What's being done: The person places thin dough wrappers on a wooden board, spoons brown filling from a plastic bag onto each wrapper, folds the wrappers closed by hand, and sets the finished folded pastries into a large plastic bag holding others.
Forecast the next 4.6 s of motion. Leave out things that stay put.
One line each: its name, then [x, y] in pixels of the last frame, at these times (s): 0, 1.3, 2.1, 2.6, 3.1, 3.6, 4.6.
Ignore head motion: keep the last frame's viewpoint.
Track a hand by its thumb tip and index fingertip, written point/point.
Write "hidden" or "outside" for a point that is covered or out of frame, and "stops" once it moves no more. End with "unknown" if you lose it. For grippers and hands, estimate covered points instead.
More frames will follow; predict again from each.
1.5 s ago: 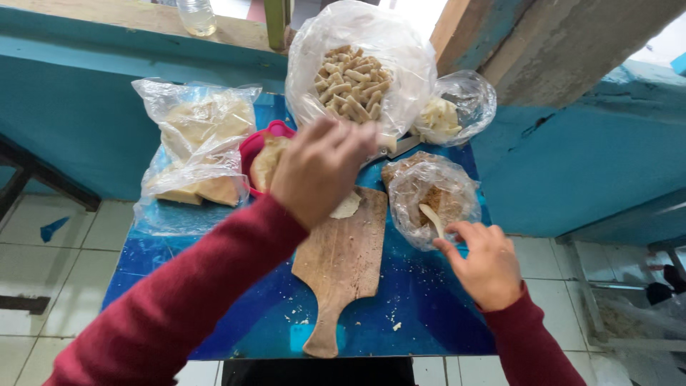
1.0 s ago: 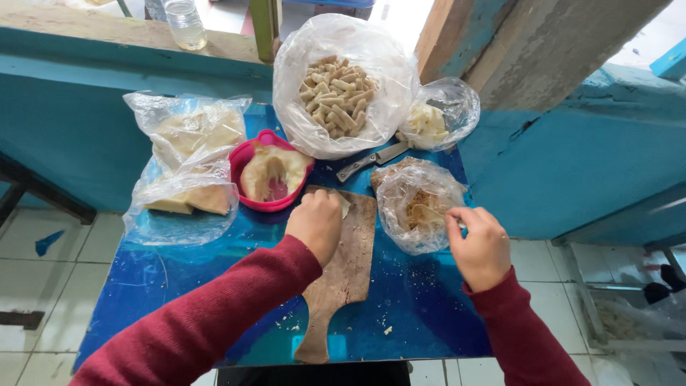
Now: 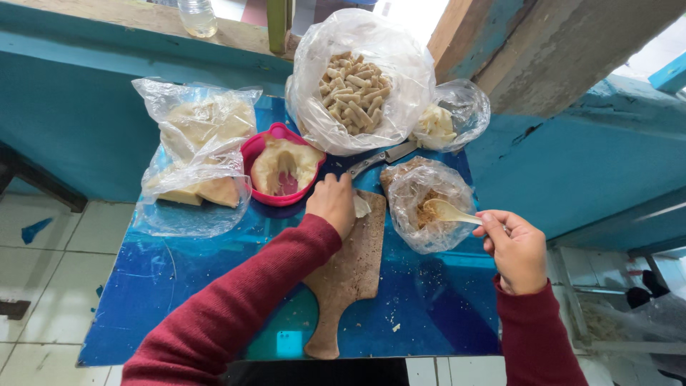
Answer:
cream plastic spoon: [452, 214] [437, 225] [352, 260] [344, 269] [440, 217] [431, 216] [431, 216]
thin dough wrapper: [360, 205] [391, 192] [328, 268] [330, 264] [335, 266] stops
left hand: [352, 194]/[347, 188] [386, 192]/[389, 189] [301, 273]/[309, 272] [311, 273]/[314, 270] [318, 277]/[327, 263] [328, 273]/[324, 270] [321, 281]/[327, 271]
right hand: [487, 216]/[479, 216] [475, 228]/[467, 226] [383, 263]/[380, 256] [390, 295]/[372, 278] [451, 230]/[458, 219] [347, 267]/[351, 263] [350, 279]/[342, 265]

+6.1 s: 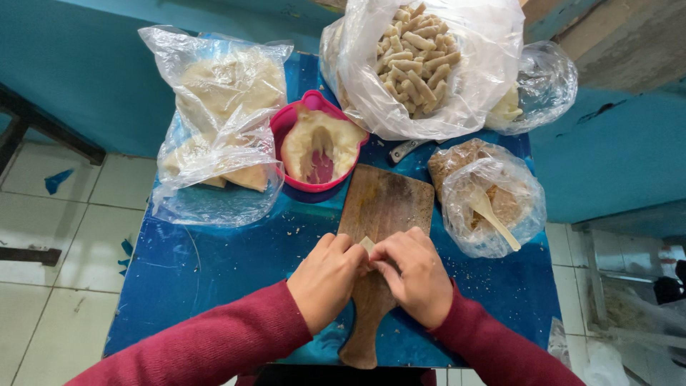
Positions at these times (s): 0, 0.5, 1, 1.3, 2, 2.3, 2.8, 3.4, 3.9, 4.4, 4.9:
thin dough wrapper: [367, 249] [372, 249] [369, 244] [367, 250] [367, 242] [368, 243] [375, 233] [384, 220] [365, 241] [312, 266] [330, 268]
left hand: [348, 273]/[359, 266] [353, 264]/[364, 260] [351, 266]/[362, 256] [353, 258]/[361, 249] [354, 262]/[362, 254] [352, 258]/[361, 250] [351, 252]/[361, 242] [339, 228]/[355, 209] [365, 259]/[374, 232] [309, 277]/[314, 256] [328, 279]/[339, 256]
right hand: [378, 263]/[378, 259] [377, 262]/[378, 258] [377, 262]/[373, 253] [375, 255]/[379, 253] [375, 252]/[374, 248] [374, 254]/[374, 247] [380, 252]/[370, 238] [402, 228]/[394, 218] [388, 239]/[382, 231] [332, 202]/[331, 165] [326, 187]/[332, 179]

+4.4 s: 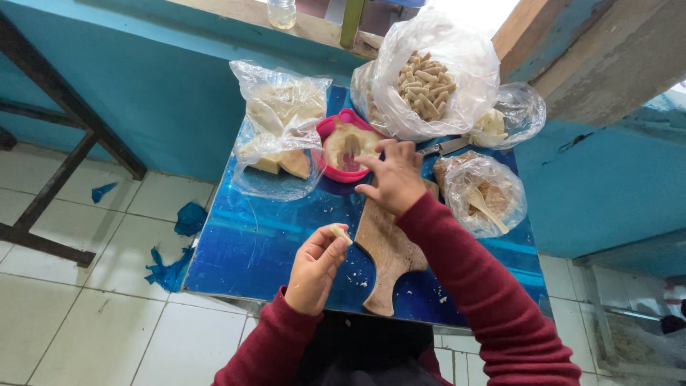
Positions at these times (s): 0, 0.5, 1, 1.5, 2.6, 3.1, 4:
thin dough wrapper: [343, 235] [357, 236] [384, 226] [395, 237] [400, 237] [390, 240] hidden
left hand: [341, 242]/[344, 228] [356, 242]/[364, 228] [386, 233]/[391, 226] [392, 251]/[395, 244] [396, 247]/[401, 244] [392, 247]/[393, 242] [442, 90]/[445, 52]
right hand: [358, 191]/[359, 162] [352, 183]/[358, 177] [415, 212]/[409, 194] [424, 240]/[402, 218] [450, 236]/[408, 224] [449, 230]/[427, 217] [434, 231]/[421, 206]

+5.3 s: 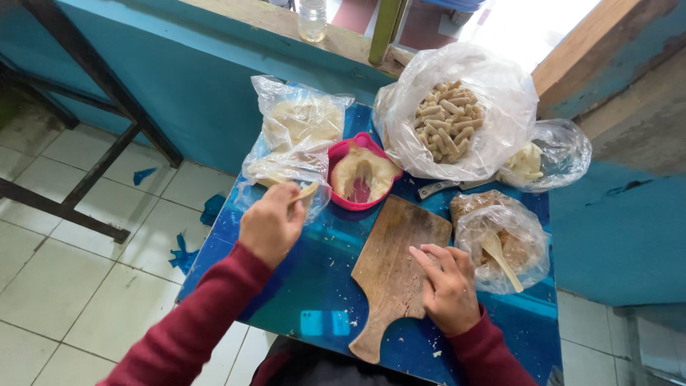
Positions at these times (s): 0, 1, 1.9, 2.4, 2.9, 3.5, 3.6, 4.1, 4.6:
stack of dough wrappers: [303, 193] [324, 246] [411, 227] [399, 242] [378, 214] [399, 226] [401, 227] [413, 227] [411, 230]
thin dough wrapper: hidden hidden hidden [429, 214] [417, 196] [429, 187] stops
left hand: [299, 201]/[295, 190] [315, 234]/[322, 224] [402, 235]/[414, 222] [393, 240]/[402, 222] [374, 221]/[367, 193] [381, 238]/[384, 202] [380, 238]/[388, 205] [399, 253]/[403, 211] [398, 253]/[404, 228]
right hand: [428, 276]/[413, 250] [477, 243]/[482, 224] [407, 255]/[412, 239] [456, 229]/[448, 229] [397, 233]/[403, 229] [407, 250]/[412, 235] [402, 252]/[404, 238] [408, 250]/[414, 236] [414, 251]/[415, 243]

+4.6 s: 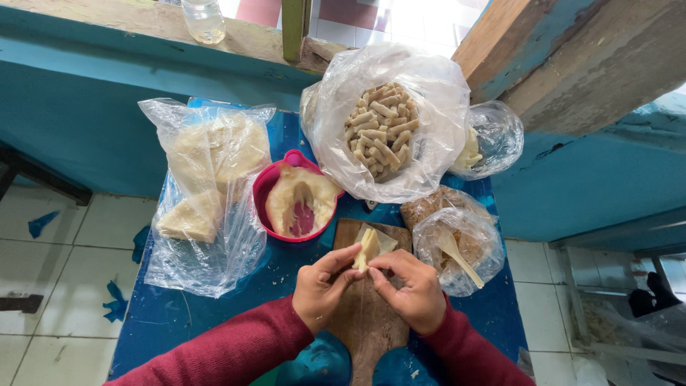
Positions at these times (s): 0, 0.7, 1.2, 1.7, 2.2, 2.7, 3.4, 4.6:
stack of dough wrappers: [367, 249] [368, 252] [367, 253] [366, 248] [361, 258] [359, 277] [362, 277] [362, 259]
left hand: [358, 273]/[358, 245] [359, 275]/[362, 247] [360, 282]/[364, 251] [359, 274]/[356, 270] [356, 268]/[348, 258] [362, 273]/[358, 266] [356, 274]/[354, 273] [362, 280]/[356, 242]
right hand: [374, 274]/[373, 265] [377, 268]/[375, 265] [371, 268]/[380, 257] [367, 271]/[373, 259] [374, 268]/[373, 262] [375, 269]/[364, 252] [370, 280]/[373, 268] [369, 287]/[373, 281]

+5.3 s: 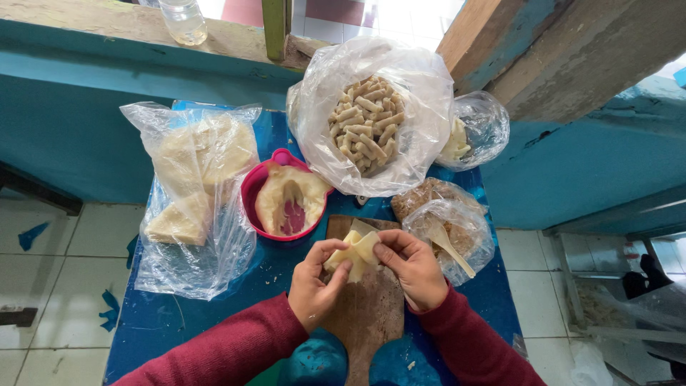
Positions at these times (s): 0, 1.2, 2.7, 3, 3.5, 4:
stack of dough wrappers: [355, 254] [362, 250] [345, 329] [343, 331] [359, 335] [359, 335]
thin dough wrapper: hidden hidden [373, 291] [369, 294] [379, 267] [368, 254]
left hand: [349, 265]/[346, 246] [342, 260]/[354, 235] [360, 315]/[362, 317] [357, 318]/[360, 318] [376, 295]/[359, 274] [357, 255]/[352, 251]
right hand: [380, 249]/[375, 241] [360, 285]/[370, 243] [377, 255]/[381, 251] [371, 288]/[378, 279] [390, 265]/[387, 255] [374, 250]/[374, 236]

